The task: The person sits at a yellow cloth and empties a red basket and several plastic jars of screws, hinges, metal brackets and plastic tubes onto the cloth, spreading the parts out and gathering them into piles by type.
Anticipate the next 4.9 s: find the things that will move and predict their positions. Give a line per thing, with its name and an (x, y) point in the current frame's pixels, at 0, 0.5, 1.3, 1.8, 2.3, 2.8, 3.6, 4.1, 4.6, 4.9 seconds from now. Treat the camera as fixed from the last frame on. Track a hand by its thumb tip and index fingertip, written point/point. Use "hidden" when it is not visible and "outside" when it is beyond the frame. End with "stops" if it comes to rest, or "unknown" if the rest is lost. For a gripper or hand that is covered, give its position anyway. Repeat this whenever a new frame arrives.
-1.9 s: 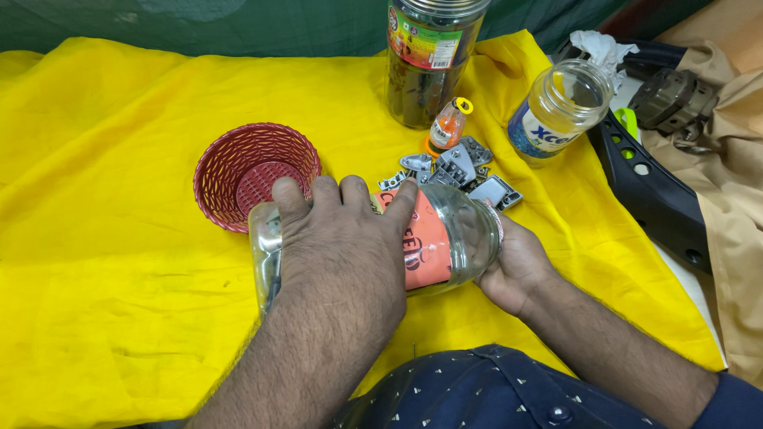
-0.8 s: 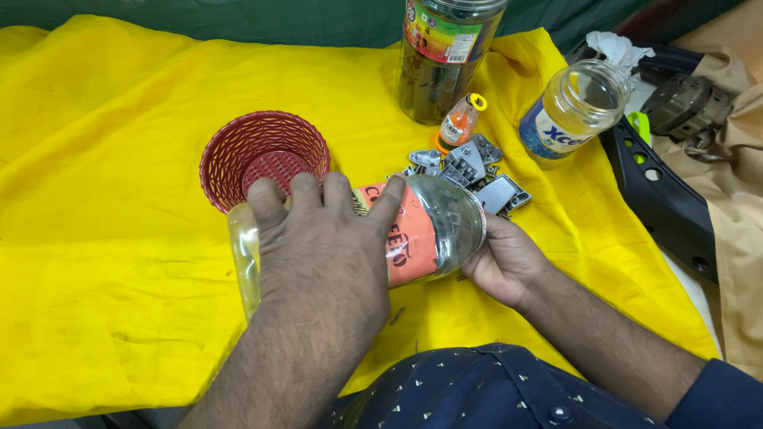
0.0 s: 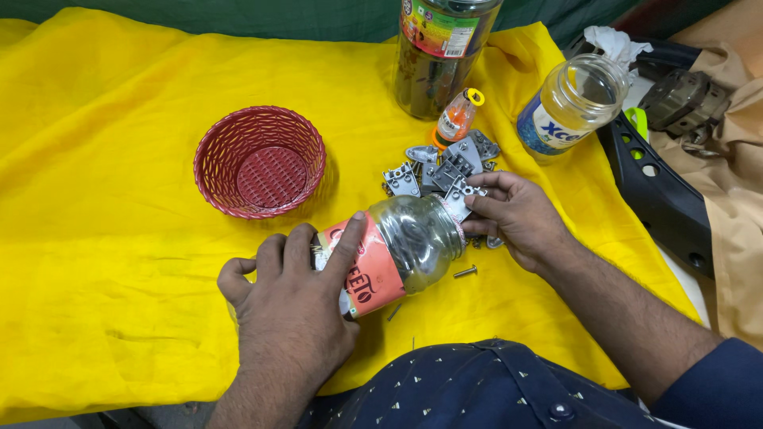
clear plastic jar with coral and brown label: (352, 265) (352, 275) (352, 283) (341, 276) (340, 276) (330, 282) (347, 266) (326, 267) stops
grey metal hinge: (463, 198) (458, 217) (461, 233) stops
black coil spring: hidden hidden hidden (537, 174) (528, 171) (511, 187) stops
grey metal hinge: hidden hidden hidden (403, 271) (403, 271) (403, 271) (420, 276) (448, 244) (489, 168) (500, 166)
left hand: (344, 325)/(359, 214) (340, 330)/(352, 229) (337, 329)/(364, 236) (329, 332)/(344, 230) (331, 331)/(347, 228) (387, 329)/(386, 210) (401, 314)/(442, 222) (387, 306)/(413, 203) stops
right hand: (472, 200)/(470, 186) (465, 224)/(465, 208) (449, 276)/(443, 265) (571, 179)/(559, 181) (553, 168)/(544, 174) (467, 247)/(462, 246) (450, 271)/(437, 257) (460, 228)/(459, 221) (518, 161)/(513, 162) (531, 157)/(527, 158)

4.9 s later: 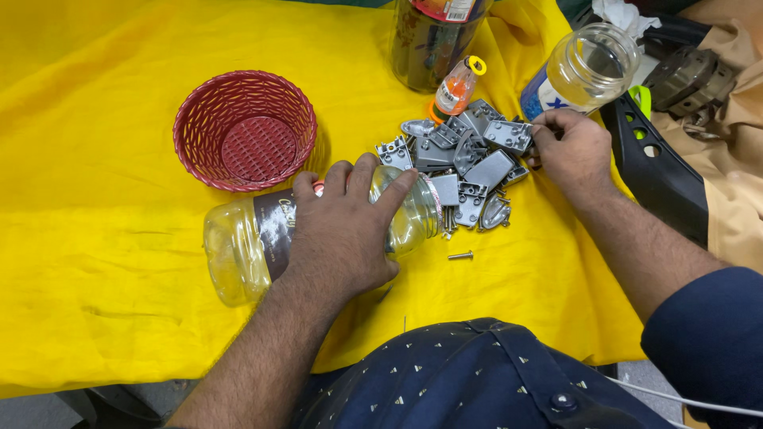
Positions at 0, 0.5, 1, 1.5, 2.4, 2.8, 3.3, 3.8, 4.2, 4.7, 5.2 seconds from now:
clear plastic jar with coral and brown label: (324, 232) (324, 232) (348, 240) (348, 243) (348, 240) (349, 241) (351, 240) (351, 238) (339, 224) (331, 223) (328, 226)
grey metal hinge: hidden hidden hidden hidden hidden hidden hidden hidden (473, 185) (514, 122) (508, 131)
left hand: (386, 274)/(412, 170) (386, 276)/(416, 171) (399, 308)/(452, 204) (401, 305)/(448, 221) (402, 300)/(446, 217) (403, 300)/(447, 227) (413, 297)/(448, 219) (401, 297)/(445, 207) (400, 276)/(422, 173) (394, 270)/(414, 170) (392, 273)/(409, 171)
right hand: (536, 131)/(532, 132) (541, 153)/(534, 146) (457, 254)/(439, 239) (430, 280)/(403, 265) (435, 271)/(415, 258) (427, 282)/(401, 269) (427, 273)/(388, 261) (437, 262)/(411, 239) (484, 202)/(482, 187) (513, 133)/(529, 131) (527, 146)/(540, 103)

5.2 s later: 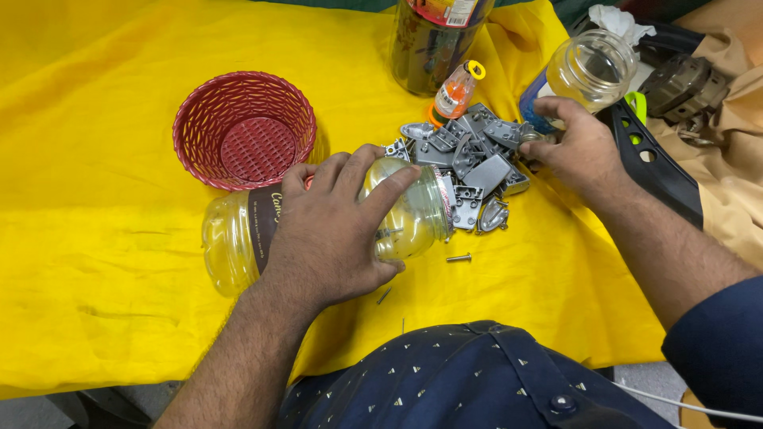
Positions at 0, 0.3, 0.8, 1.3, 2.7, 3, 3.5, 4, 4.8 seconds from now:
clear plastic jar with coral and brown label: (328, 225) (328, 225) (351, 230) (375, 244) (355, 241) (340, 238) (324, 221) (327, 228) (327, 228)
grey metal hinge: hidden hidden hidden hidden (420, 256) (416, 247) (493, 176) (511, 134) (501, 136)
grey metal hinge: hidden hidden hidden hidden hidden hidden (517, 208) (533, 182) (553, 149)
left hand: (391, 273)/(409, 171) (392, 272)/(410, 169) (410, 286)/(441, 185) (419, 310)/(472, 222) (404, 299)/(447, 210) (392, 295)/(432, 200) (389, 269)/(411, 164) (389, 275)/(420, 177) (385, 277)/(420, 185)
right hand: (525, 149)/(538, 107) (546, 142)/(553, 117) (462, 243)/(446, 237) (410, 291)/(375, 264) (429, 263)/(401, 230) (454, 241)/(433, 228) (520, 192)/(517, 181) (531, 147)/(524, 136) (567, 142)/(567, 127)

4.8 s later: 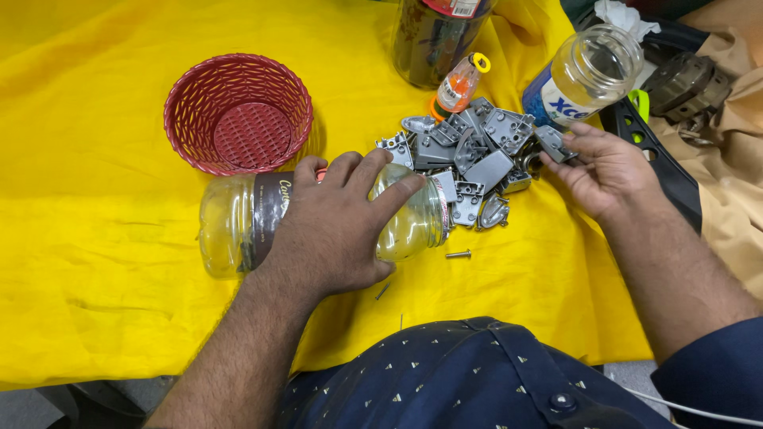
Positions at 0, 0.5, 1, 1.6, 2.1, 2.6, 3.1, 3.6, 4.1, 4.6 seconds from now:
clear plastic jar with coral and brown label: (324, 219) (323, 223) (347, 224) (379, 241) (397, 257) (405, 262) (410, 266) (382, 252) (390, 257) (388, 249)
grey metal hinge: (554, 143) (535, 139) (538, 145) stops
bunch of black plastic parts: hidden hidden hidden hidden hidden hidden hidden hidden (455, 295) (468, 270)
left hand: (383, 270)/(420, 176) (382, 272)/(419, 177) (400, 288)/(447, 185) (416, 314)/(482, 225) (424, 331)/(500, 241) (434, 343)/(507, 248) (439, 343)/(512, 245) (419, 320)/(485, 223) (437, 326)/(493, 238) (431, 314)/(488, 229)
right hand: (568, 136)/(568, 121) (563, 156)/(564, 143) (478, 237)/(463, 233) (400, 263)/(372, 229) (417, 272)/(384, 240) (413, 280)/(382, 242) (418, 268)/(390, 230) (427, 278)/(403, 244) (470, 264)/(445, 254) (494, 244)/(472, 235)

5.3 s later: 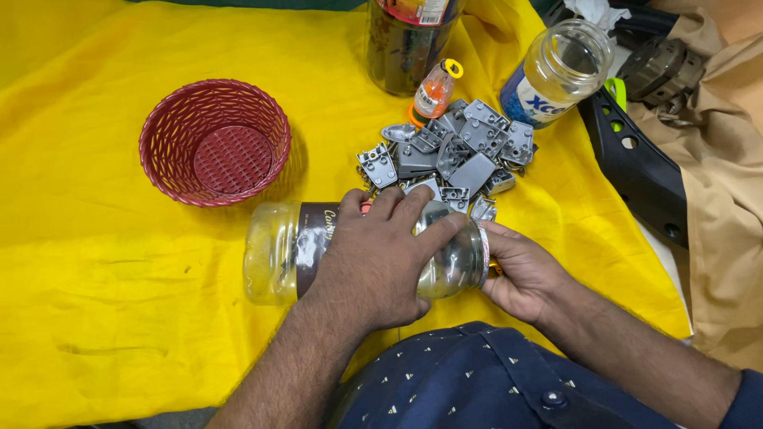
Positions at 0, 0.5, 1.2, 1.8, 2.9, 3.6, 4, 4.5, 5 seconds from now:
clear plastic jar with coral and brown label: (366, 253) (354, 234) (351, 230) (311, 237) (299, 240) (300, 239) (301, 240) (339, 228) (421, 251)
bunch of black plastic parts: (453, 253) (441, 221) (439, 209) (462, 125) (431, 134) stops
small gold metal cap: (494, 269) (484, 222) (486, 211) (493, 138) hidden (476, 108) (443, 115) stops
left hand: (416, 306)/(465, 212) (412, 276)/(446, 175) (410, 268)/(439, 163) (378, 264)/(392, 163) (367, 261)/(379, 167) (368, 261)/(381, 166) (370, 266)/(385, 167) (395, 297)/(450, 178) (460, 331)/(549, 220)
right hand: (471, 227)/(453, 220) (457, 187)/(444, 187) (456, 181)/(450, 182) (471, 111)/(470, 106) (445, 133)/(450, 94) (482, 112)/(479, 94) (500, 109)/(494, 101) (455, 252)/(429, 242) (471, 308)/(429, 298)

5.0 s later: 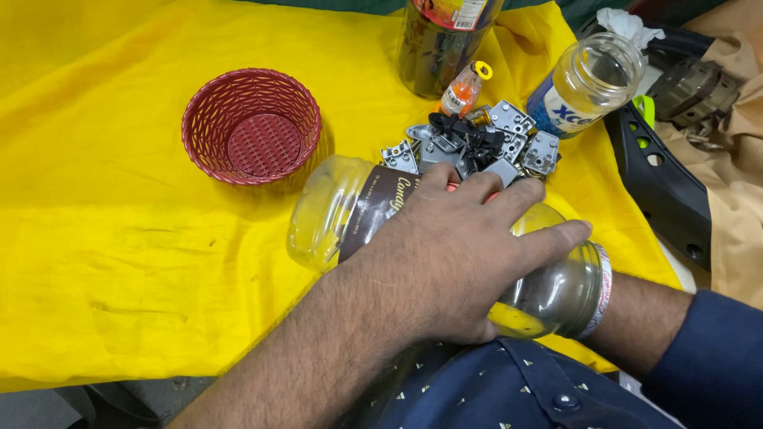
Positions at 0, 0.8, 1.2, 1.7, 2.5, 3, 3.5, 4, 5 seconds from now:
clear plastic jar with coral and brown label: (447, 250) (444, 264) (441, 275) (433, 284) (415, 284) (380, 243) (385, 244) (361, 255) (301, 209)
left hand: (480, 333)/(582, 228) (476, 344)/(577, 254) (476, 350)/(571, 253) (474, 351)/(537, 244) (464, 320)/(492, 211) (433, 263)/(452, 163) (436, 246)/(439, 153) (405, 251)/(413, 160) (380, 252)/(405, 174)
right hand: (486, 314)/(445, 299) (486, 338)/(446, 324) (491, 346)/(452, 330) (490, 347)/(451, 330) (465, 308)/(434, 287) (460, 239)/(430, 239) (473, 230)/(439, 224) (472, 209)/(443, 203) (479, 155)/(465, 151)

